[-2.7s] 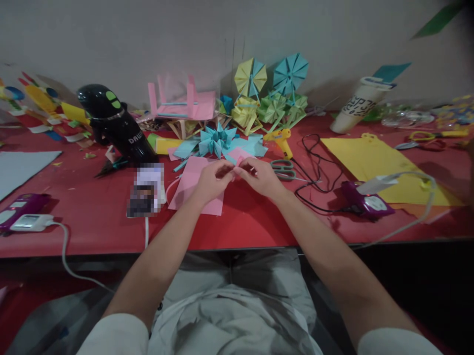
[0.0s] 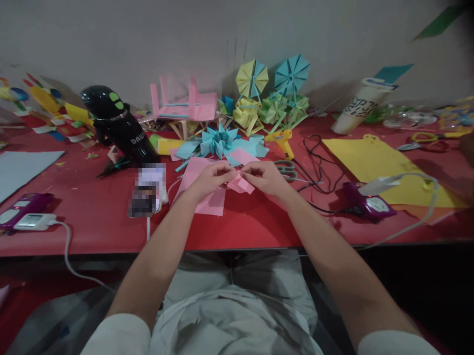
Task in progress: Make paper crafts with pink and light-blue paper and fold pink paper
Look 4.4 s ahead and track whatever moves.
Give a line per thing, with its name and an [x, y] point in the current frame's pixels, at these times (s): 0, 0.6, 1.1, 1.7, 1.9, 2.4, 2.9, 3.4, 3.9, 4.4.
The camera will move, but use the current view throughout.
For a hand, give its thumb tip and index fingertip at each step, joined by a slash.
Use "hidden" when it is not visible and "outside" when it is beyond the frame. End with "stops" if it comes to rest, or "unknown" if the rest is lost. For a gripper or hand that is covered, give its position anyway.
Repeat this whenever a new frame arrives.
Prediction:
small folded pink paper: [239, 183] [242, 186] [242, 186] [242, 197] [241, 189] [237, 176] [237, 173] [237, 173] [230, 171] [232, 173]
left hand: [239, 173]/[236, 175] [240, 181]/[234, 180] [241, 181]/[235, 184] [241, 186]/[236, 192] [239, 177]/[236, 179] [235, 170]/[237, 167] [233, 170]/[235, 164] [235, 170]/[236, 166] [227, 164]/[229, 163] [232, 168]/[233, 166]
right hand: [238, 174]/[240, 179] [238, 177]/[237, 181] [236, 175]/[238, 180] [238, 184]/[242, 189] [241, 177]/[243, 181] [241, 166]/[242, 170] [242, 163]/[242, 168] [241, 163]/[242, 168] [237, 169]/[238, 169] [235, 172]/[239, 174]

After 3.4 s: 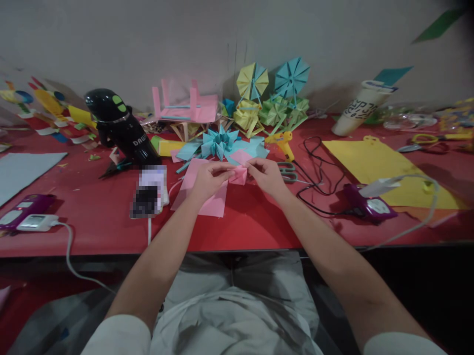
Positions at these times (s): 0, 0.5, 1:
left hand: [236, 172]/[237, 168] [228, 166]/[230, 165] [233, 169]/[234, 168]
right hand: [242, 164]/[243, 170] [238, 170]/[239, 171] [236, 174]/[240, 175]

